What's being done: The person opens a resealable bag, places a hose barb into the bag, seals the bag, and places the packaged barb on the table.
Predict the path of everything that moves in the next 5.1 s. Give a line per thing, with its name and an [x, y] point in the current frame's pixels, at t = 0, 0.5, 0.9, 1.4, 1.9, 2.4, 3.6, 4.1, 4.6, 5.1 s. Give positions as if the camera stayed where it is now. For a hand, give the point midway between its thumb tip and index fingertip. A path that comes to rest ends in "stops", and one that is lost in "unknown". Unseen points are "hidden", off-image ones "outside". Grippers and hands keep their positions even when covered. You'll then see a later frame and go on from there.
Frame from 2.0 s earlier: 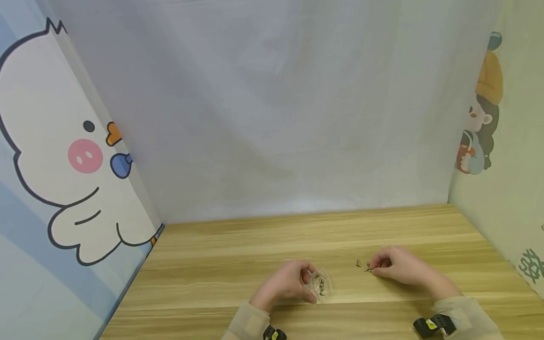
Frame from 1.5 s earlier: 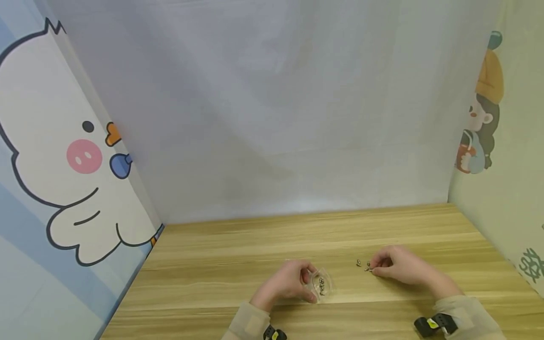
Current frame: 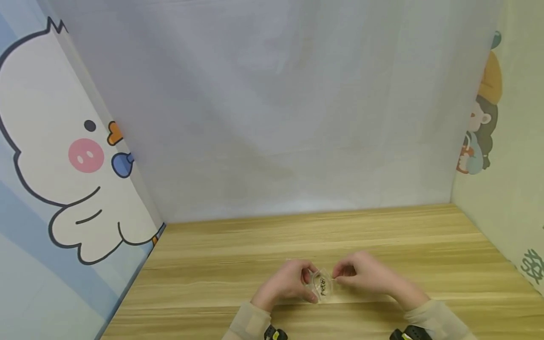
small metal barbed hook: [332, 279] [323, 280] [319, 281] [320, 282] hidden hidden hidden hidden hidden hidden
right hand: [327, 274] [318, 275] [316, 276] [316, 275] [318, 274] [327, 269] [359, 257] stops

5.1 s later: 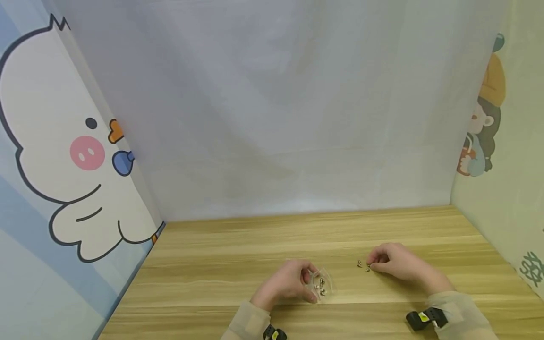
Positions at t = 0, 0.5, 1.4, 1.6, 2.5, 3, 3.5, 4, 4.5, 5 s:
small metal barbed hook: [369, 265] [368, 265] [360, 262] [356, 262] [342, 271] [328, 279] [323, 280] [323, 280] hidden hidden
right hand: [361, 261] [360, 260] [351, 258] [349, 259] [336, 266] [323, 273] [318, 273] [318, 273] [319, 274] [323, 269]

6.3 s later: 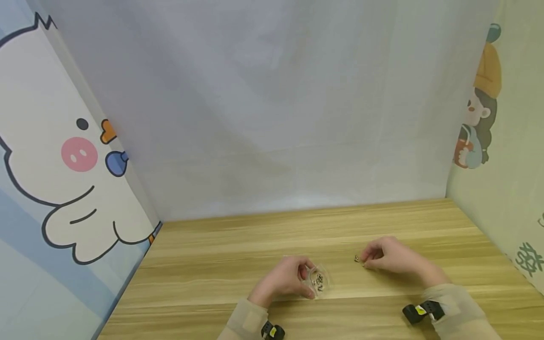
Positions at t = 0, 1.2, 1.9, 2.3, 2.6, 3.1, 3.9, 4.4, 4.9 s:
small metal barbed hook: [364, 265] [363, 266] [364, 266] [363, 266] [356, 264] [340, 268] [322, 276] [322, 277] hidden
right hand: [354, 259] [355, 260] [355, 260] [354, 260] [348, 259] [333, 264] [317, 271] stops

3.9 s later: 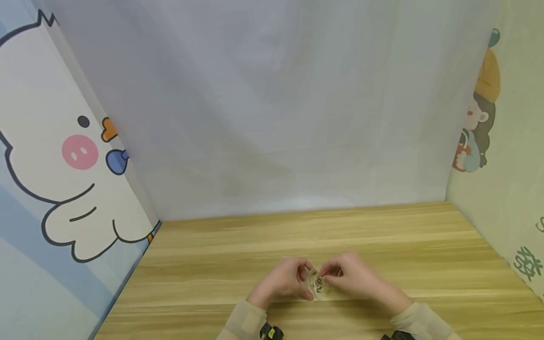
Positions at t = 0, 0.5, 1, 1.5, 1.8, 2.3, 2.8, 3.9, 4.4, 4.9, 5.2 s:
right hand: [316, 272] [317, 272] [317, 272] [324, 262] [335, 255] [343, 250] [347, 254] [350, 257] [350, 257] [349, 255] [347, 254]

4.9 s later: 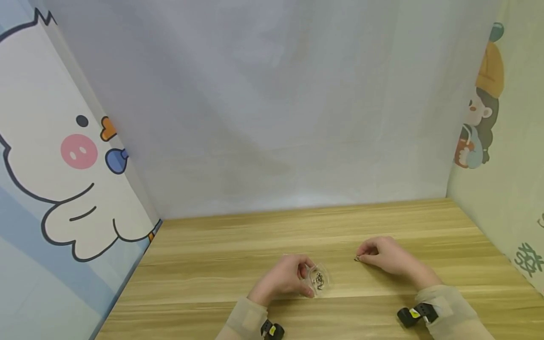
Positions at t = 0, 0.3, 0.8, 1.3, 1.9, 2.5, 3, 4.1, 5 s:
small metal barbed hook: [357, 259] [355, 256] [349, 256] [340, 262] [332, 266] [327, 272] [322, 276] stops
right hand: [350, 253] [347, 251] [341, 252] [333, 257] [326, 262] [321, 267] [317, 271] stops

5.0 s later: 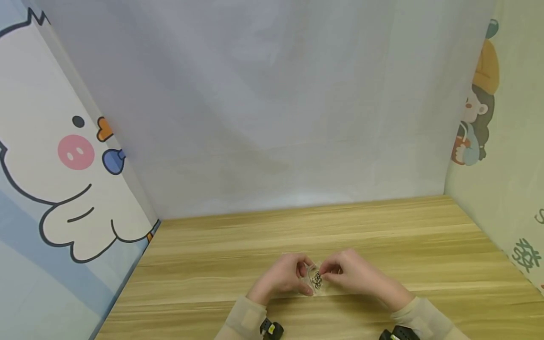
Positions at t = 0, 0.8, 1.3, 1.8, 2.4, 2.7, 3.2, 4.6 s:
right hand: [316, 270] [335, 251] [344, 252] stops

